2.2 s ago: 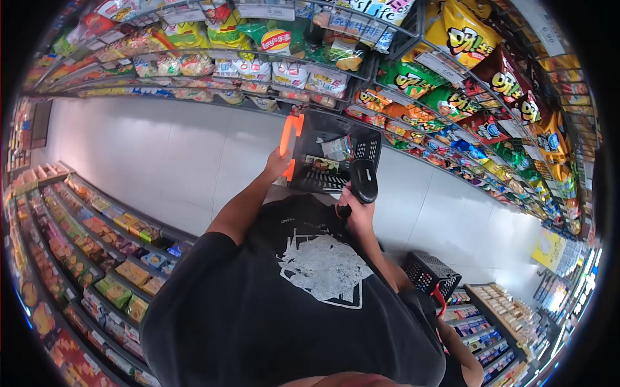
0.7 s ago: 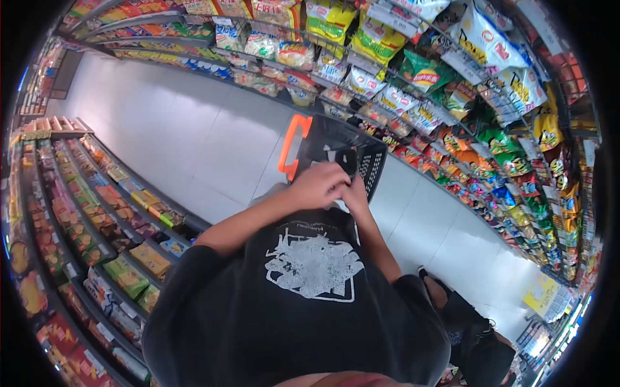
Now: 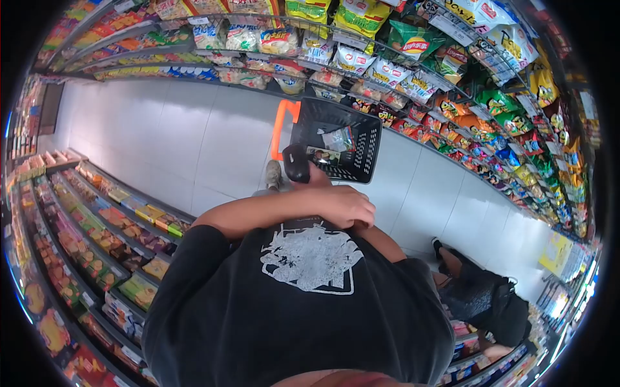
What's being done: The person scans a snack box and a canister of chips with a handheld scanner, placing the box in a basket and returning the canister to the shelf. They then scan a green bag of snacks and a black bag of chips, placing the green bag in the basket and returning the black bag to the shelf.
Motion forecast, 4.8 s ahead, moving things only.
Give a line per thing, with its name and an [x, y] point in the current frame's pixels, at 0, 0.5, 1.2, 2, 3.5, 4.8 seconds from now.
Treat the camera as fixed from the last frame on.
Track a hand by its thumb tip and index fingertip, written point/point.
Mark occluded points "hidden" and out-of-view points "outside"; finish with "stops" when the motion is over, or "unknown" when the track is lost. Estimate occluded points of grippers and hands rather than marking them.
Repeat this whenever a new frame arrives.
black handheld barcode scanner: [295, 164] [249, 157] [241, 159] [283, 151] [201, 151] [181, 99]
black shopping basket with orange handle: [334, 141] [334, 141] [334, 141] [305, 136] [188, 143] [175, 108]
left hand: [352, 222]/[366, 225] [317, 239]/[329, 247] [258, 237]/[273, 247] [255, 112]/[253, 110] [170, 187]/[175, 189] [185, 139]/[185, 137]
right hand: [290, 184]/[296, 165] [244, 180]/[251, 158] [230, 180]/[239, 161] [270, 165]/[282, 155] [192, 163]/[201, 156] [172, 113]/[180, 105]

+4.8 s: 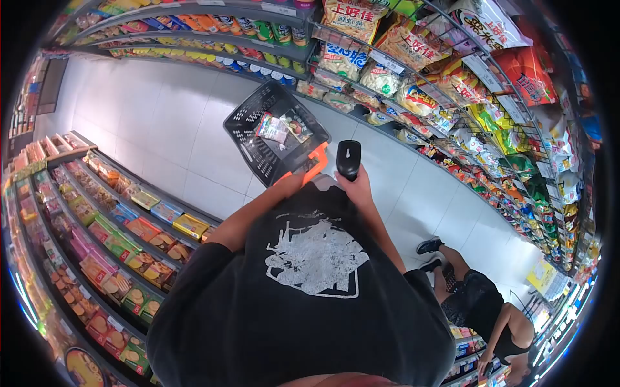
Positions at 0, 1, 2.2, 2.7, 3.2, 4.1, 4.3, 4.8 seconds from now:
black handheld barcode scanner: [349, 159] [229, 155] [189, 143] [171, 130] [171, 124] [241, 141] [274, 149] [355, 210]
black shopping basket with orange handle: [276, 133] [198, 106] [261, 111] [259, 109] [245, 98] [305, 119] [325, 125] [325, 125]
left hand: [308, 184]/[302, 178] [222, 176]/[229, 172] [197, 162]/[197, 156] [173, 148]/[174, 145] [172, 144]/[173, 141] [235, 166]/[235, 161] [263, 172]/[264, 165] [323, 218]/[339, 209]
right hand: [336, 174]/[343, 163] [289, 135]/[299, 134] [315, 125]/[318, 126] [303, 129]/[311, 131] [268, 116]/[280, 121] [347, 165]/[358, 169] [302, 185]/[308, 182] [332, 211]/[350, 205]

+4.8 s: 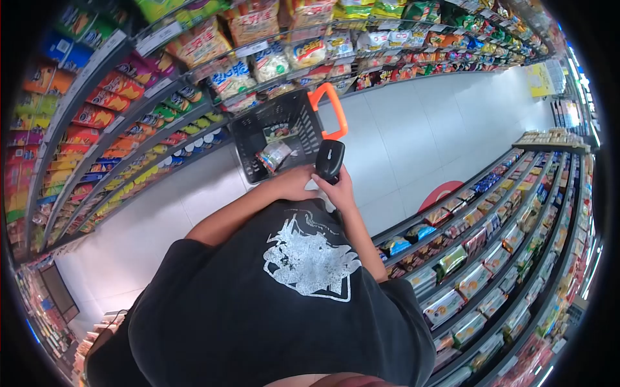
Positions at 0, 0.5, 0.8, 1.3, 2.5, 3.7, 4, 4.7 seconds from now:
black handheld barcode scanner: [329, 161] [411, 169] [419, 151] [455, 95] [505, 81] [525, 79] [531, 86] [535, 82]
black shopping basket with orange handle: [277, 135] [274, 134] [271, 139] [283, 141] [353, 107] [410, 81] [424, 82] [450, 80]
left hand: [316, 191]/[322, 174] [347, 136]/[335, 128] [344, 125]/[331, 122] [352, 100]/[353, 107] [430, 85]/[429, 88] [471, 82]/[470, 84] [479, 84]/[478, 87] [494, 80]/[493, 83]
right hand: [314, 178]/[324, 162] [400, 185]/[403, 176] [414, 166]/[415, 159] [454, 105]/[452, 99] [506, 85]/[505, 83] [526, 81]/[525, 79] [531, 88]/[531, 87] [535, 84]/[534, 82]

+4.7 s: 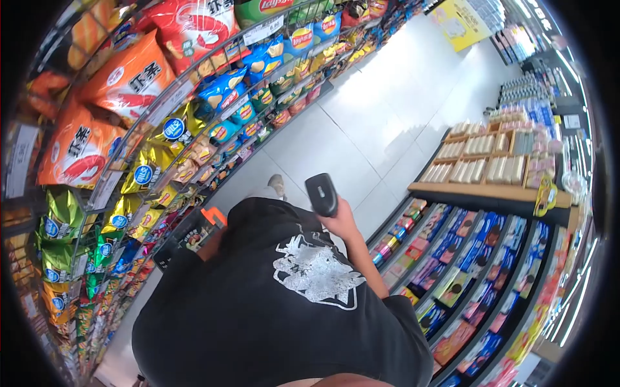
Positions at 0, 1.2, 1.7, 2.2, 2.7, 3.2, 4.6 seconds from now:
black handheld barcode scanner: [322, 194] [378, 91] [380, 82] [391, 73] [390, 80] [379, 77] [373, 104]
black shopping basket with orange handle: [187, 239] [250, 195] [267, 183] [288, 162] [304, 139] [312, 132] [331, 113]
left hand: [225, 227]/[226, 232] [307, 170]/[299, 174] [294, 146]/[293, 148] [334, 116]/[317, 123] [358, 101]/[335, 103] [373, 106]/[349, 100] [396, 102]/[388, 101]
right hand: [317, 214]/[319, 198] [388, 102]/[381, 91] [392, 91]/[379, 80] [399, 81]/[390, 74] [400, 89]/[390, 82] [388, 88]/[381, 82] [361, 78]/[364, 80]

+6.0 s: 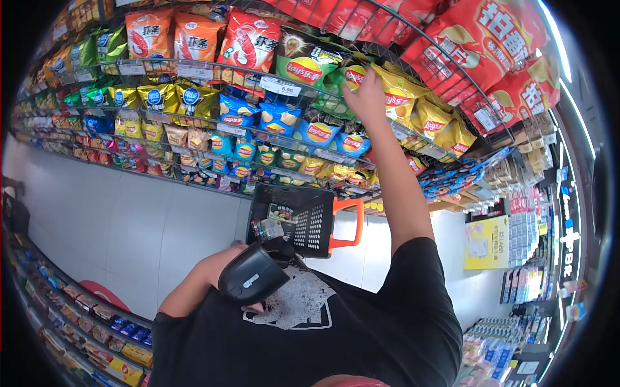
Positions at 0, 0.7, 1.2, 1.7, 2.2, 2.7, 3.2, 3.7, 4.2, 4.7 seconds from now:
black handheld barcode scanner: [252, 276] [289, 285] [274, 206] [271, 222] [256, 207] [244, 202] [229, 207] [248, 216] [261, 218] [261, 215]
black and green Lay's chip bag: [350, 79] [347, 78] [346, 80] [349, 77] [359, 79] [384, 93] [388, 109] [352, 162] [347, 164] [340, 159]
left hand: [255, 307]/[269, 282] [306, 300]/[309, 290] [303, 243]/[296, 232] [284, 259]/[279, 252] [277, 239]/[274, 231] [256, 234]/[262, 221] [203, 251]/[254, 213] [207, 240]/[266, 233] [222, 239]/[269, 241] [220, 233]/[269, 236]
right hand: [343, 86]/[368, 68] [337, 87]/[367, 68] [338, 87]/[367, 70] [345, 82]/[371, 66] [355, 89]/[378, 71] [373, 103]/[418, 102] [402, 125]/[434, 130] [387, 158]/[367, 134] [381, 161]/[368, 137] [376, 153]/[359, 130]

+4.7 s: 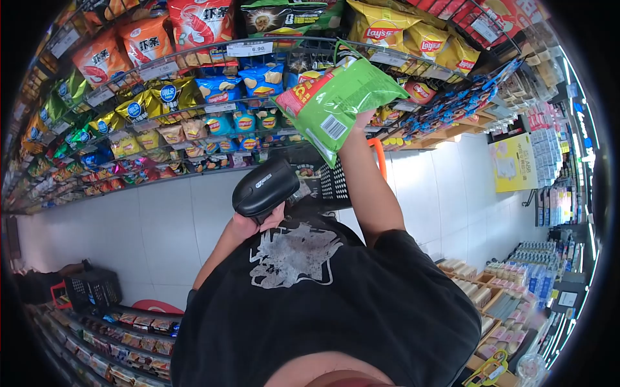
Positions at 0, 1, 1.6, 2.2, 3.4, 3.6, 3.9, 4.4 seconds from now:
black handheld barcode scanner: [265, 188] [241, 168] [236, 169] [259, 160] [249, 160] [247, 160] [246, 163] [243, 166]
black and green Lay's chip bag: [339, 103] [376, 35] [324, 3] [328, 9] [326, 9] [325, 9] [333, 7] [333, 7]
black and green Lay's chip bag: [291, 17] [291, 17] [291, 17] [291, 17] [291, 17] [291, 17] [264, 13] [276, 13]
left hand: [226, 221]/[282, 206] [220, 203]/[268, 169] [229, 198]/[259, 168] [249, 191]/[277, 165] [241, 190]/[268, 166] [240, 189]/[266, 166] [240, 191]/[267, 169] [238, 193]/[262, 174]
right hand: [375, 87]/[348, 66] [377, 49]/[427, 43] [305, 16]/outside [318, 21]/[369, 7] [317, 16]/[347, 4] [291, 32]/[305, 17] [263, 14]/outside [267, 14]/outside

